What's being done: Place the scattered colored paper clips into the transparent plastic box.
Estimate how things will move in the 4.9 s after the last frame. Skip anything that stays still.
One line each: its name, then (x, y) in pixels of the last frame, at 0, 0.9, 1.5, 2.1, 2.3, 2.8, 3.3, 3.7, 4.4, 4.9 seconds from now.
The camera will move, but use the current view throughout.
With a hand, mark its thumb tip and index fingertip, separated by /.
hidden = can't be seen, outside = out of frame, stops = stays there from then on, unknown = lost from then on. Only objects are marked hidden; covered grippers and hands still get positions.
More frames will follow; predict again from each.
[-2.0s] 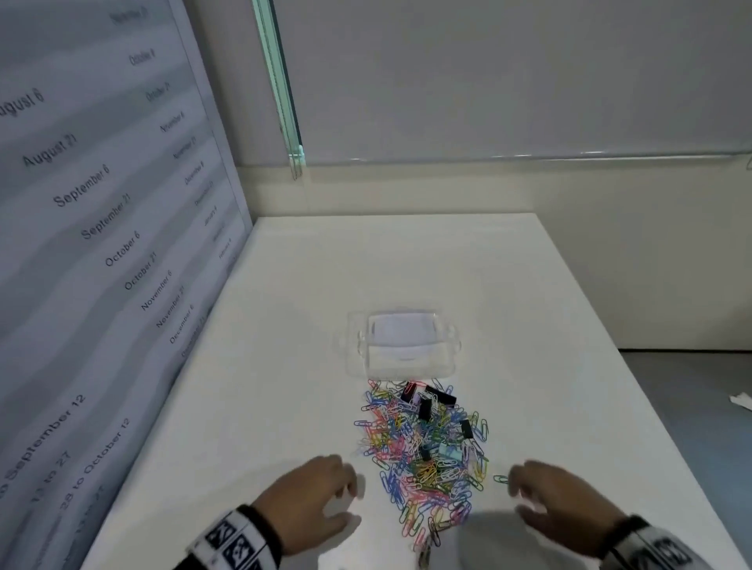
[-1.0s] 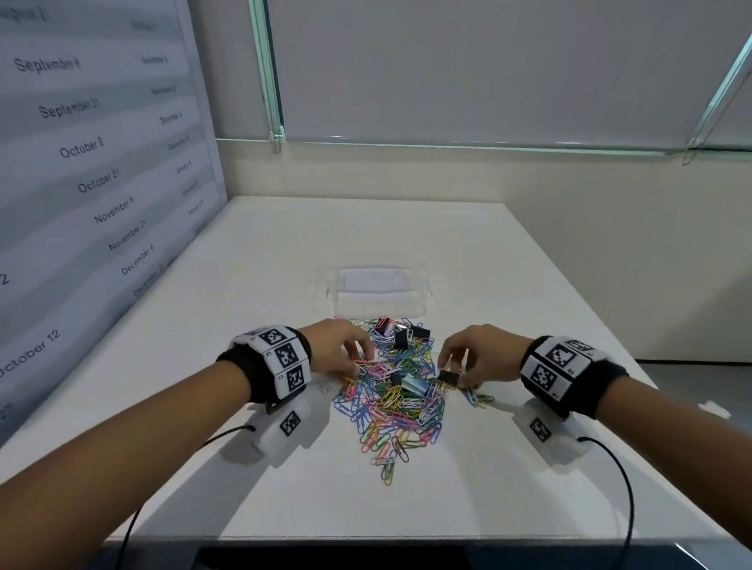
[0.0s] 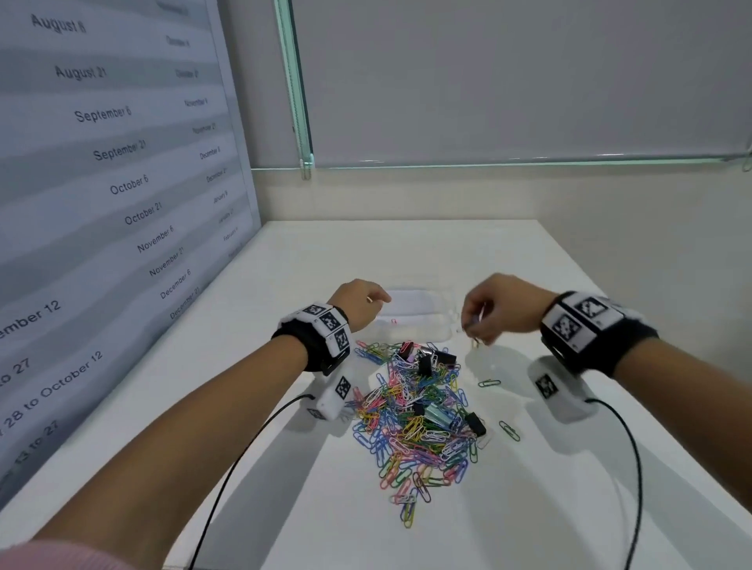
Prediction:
small black binder clip: hidden hidden hidden (424, 324) (421, 298) (452, 308) (482, 348) hidden hidden hidden
bunch of colored paper clips: (414, 431) (414, 431) (376, 363) (384, 293) (400, 314) (400, 314) (400, 314) (400, 314) (378, 333) (384, 303)
left hand: (379, 298)/(388, 301) (390, 408)/(394, 382) (376, 362)/(380, 365) (379, 291)/(387, 290) (383, 286)/(387, 290) (380, 327)/(387, 324) (374, 425)/(391, 361) (391, 409)/(395, 382) (375, 337)/(383, 335) (375, 301)/(390, 299)
right hand: (470, 332)/(470, 330) (412, 383)/(409, 361) (418, 380)/(411, 377) (415, 321)/(411, 319) (416, 294)/(413, 292) (444, 298)/(434, 296) (475, 357)/(460, 355) (436, 415)/(420, 373) (428, 404)/(421, 383) (436, 366)/(427, 360)

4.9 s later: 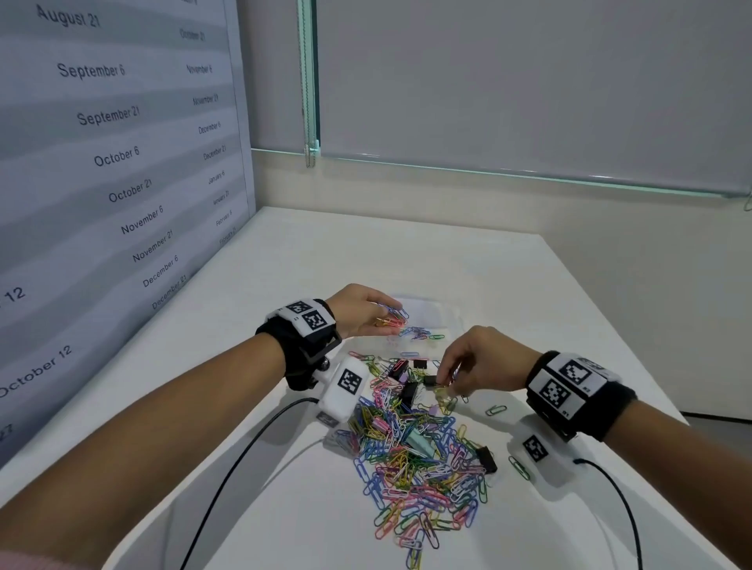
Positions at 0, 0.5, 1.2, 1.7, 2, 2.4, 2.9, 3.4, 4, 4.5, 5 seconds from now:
large black binder clip: (408, 395) (408, 395) (407, 393) (398, 370) (347, 358) hidden hidden hidden (331, 373) stops
large black binder clip: (451, 379) (451, 379) (440, 389) (461, 386) stops
bunch of colored paper clips: (394, 317) (411, 336) stops
left hand: (384, 314)/(400, 312) (388, 319)/(398, 316) (415, 418)/(423, 375) (417, 381)/(399, 368) (356, 369)/(345, 359) (408, 434)/(409, 395) (377, 420)/(388, 401) (379, 379)/(391, 366) (399, 432)/(410, 407) (396, 364)/(400, 365) (390, 318)/(396, 321)
right hand: (447, 391)/(437, 384) (437, 318)/(427, 315) (440, 400)/(429, 383) (462, 392)/(453, 382) (445, 444)/(428, 404) (435, 474)/(420, 416) (447, 411)/(437, 406) (447, 430)/(444, 422) (438, 313)/(432, 310) (448, 392)/(444, 384) (442, 465)/(434, 449)

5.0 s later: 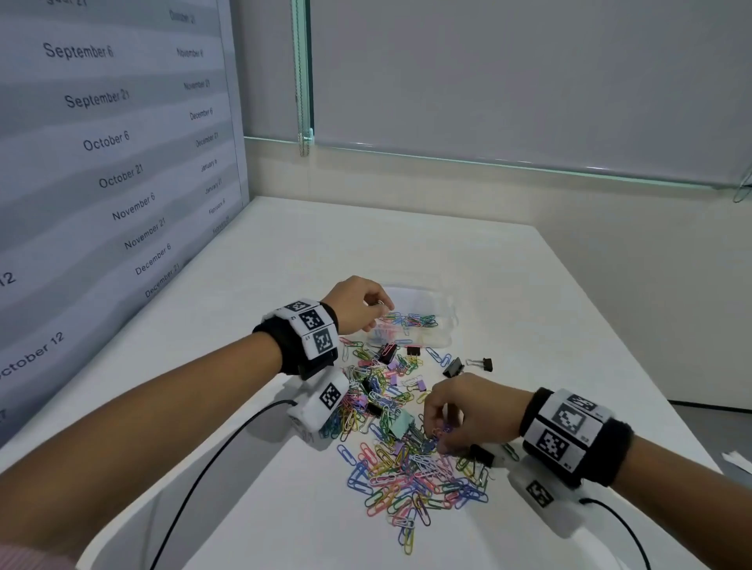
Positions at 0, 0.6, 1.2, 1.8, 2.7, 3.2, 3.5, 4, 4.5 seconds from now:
mint green binder clip: (402, 423) (402, 423) (399, 427) (347, 381) (330, 371) stops
bunch of colored paper clips: (409, 321) (409, 321) (409, 321) (409, 321) (381, 438) (380, 366) (383, 306) (402, 327) (402, 327)
left hand: (384, 305)/(390, 309) (379, 393)/(389, 386) (398, 444)/(409, 395) (351, 388)/(338, 371) (390, 446)/(392, 419) (387, 355)/(394, 353) (376, 294)/(386, 290) (385, 342)/(395, 344) (410, 433)/(401, 410)
right hand: (434, 447)/(426, 433) (430, 313)/(420, 310) (434, 439)/(422, 412) (435, 444)/(428, 422) (440, 400)/(426, 402) (429, 309)/(426, 309) (438, 307)/(416, 306) (439, 382)/(427, 382) (421, 434)/(415, 423)

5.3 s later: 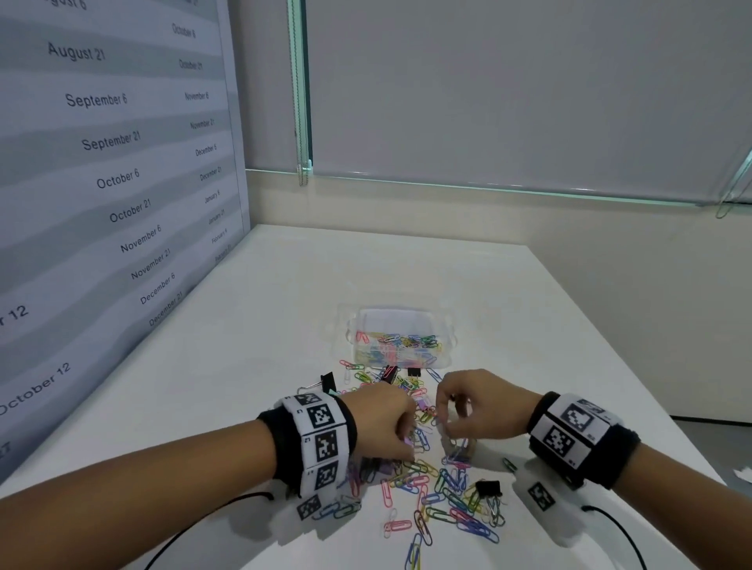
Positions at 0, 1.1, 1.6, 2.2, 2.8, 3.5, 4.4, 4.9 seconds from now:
bunch of colored paper clips: (398, 348) (398, 348) (446, 465) (427, 329) (397, 349) (397, 349) (397, 349) (343, 423)
left hand: (414, 444)/(403, 434) (394, 479)/(396, 451) (392, 466)/(388, 462) (395, 458)/(399, 452) (397, 443)/(409, 442) (389, 446)/(386, 436) (347, 400)/(356, 384) (356, 459)/(362, 417)
right hand: (444, 428)/(444, 424) (447, 511)/(423, 445) (447, 485)/(431, 477) (431, 329)/(421, 329) (431, 425)/(420, 408) (436, 488)/(414, 443) (454, 463)/(451, 455) (451, 383)/(452, 380)

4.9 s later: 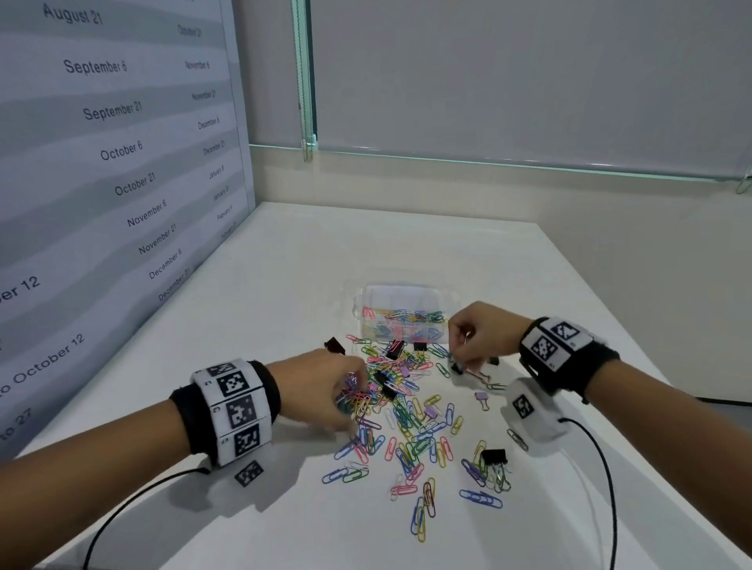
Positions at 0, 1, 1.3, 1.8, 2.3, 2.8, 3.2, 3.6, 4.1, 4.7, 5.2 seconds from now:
small black binder clip: (388, 393) (403, 417) (397, 415) (392, 415) (386, 415) (378, 415) stops
bunch of colored paper clips: (350, 394) (403, 324) (403, 324) (403, 324) (439, 428) (399, 295) (405, 321) stops
left hand: (363, 427)/(369, 388) (397, 439)/(426, 397) (398, 421)/(412, 403) (402, 403)/(403, 394) (401, 393)/(396, 383) (392, 299)/(393, 295) (388, 319)/(393, 319) (386, 385)/(397, 347) (403, 367)/(395, 348) (390, 377)/(391, 358) (385, 360)/(385, 359)
right hand: (457, 357)/(458, 353) (438, 426)/(423, 406) (442, 417)/(442, 407) (439, 465)/(420, 414) (434, 442)/(428, 442) (432, 302)/(425, 302) (424, 309)/(409, 310) (417, 382)/(404, 349) (427, 370)/(424, 370) (438, 287)/(423, 290) (435, 419)/(418, 375)

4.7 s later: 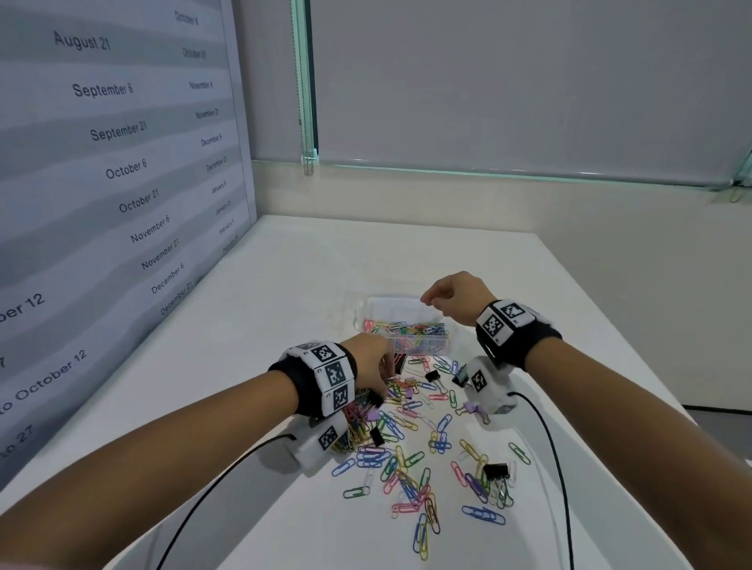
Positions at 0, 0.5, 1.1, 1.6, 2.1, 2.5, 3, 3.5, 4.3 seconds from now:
bunch of colored paper clips: (405, 335) (405, 335) (388, 311) (410, 339) (410, 339) (410, 339) (410, 339) (422, 446) (413, 338)
left hand: (391, 390)/(392, 371) (386, 374)/(386, 372) (380, 302)/(389, 302) (393, 371)/(401, 365) (393, 477)/(414, 425) (373, 460)/(402, 435) (382, 495)/(395, 431) (411, 483)/(410, 424) (401, 360)/(398, 363)
right hand: (438, 300)/(424, 302) (436, 433)/(419, 388) (438, 430)/(432, 430) (433, 430)/(420, 403) (437, 458)/(427, 430) (431, 539)/(410, 523) (437, 448)/(423, 431) (426, 462)/(416, 425) (430, 320)/(428, 318)

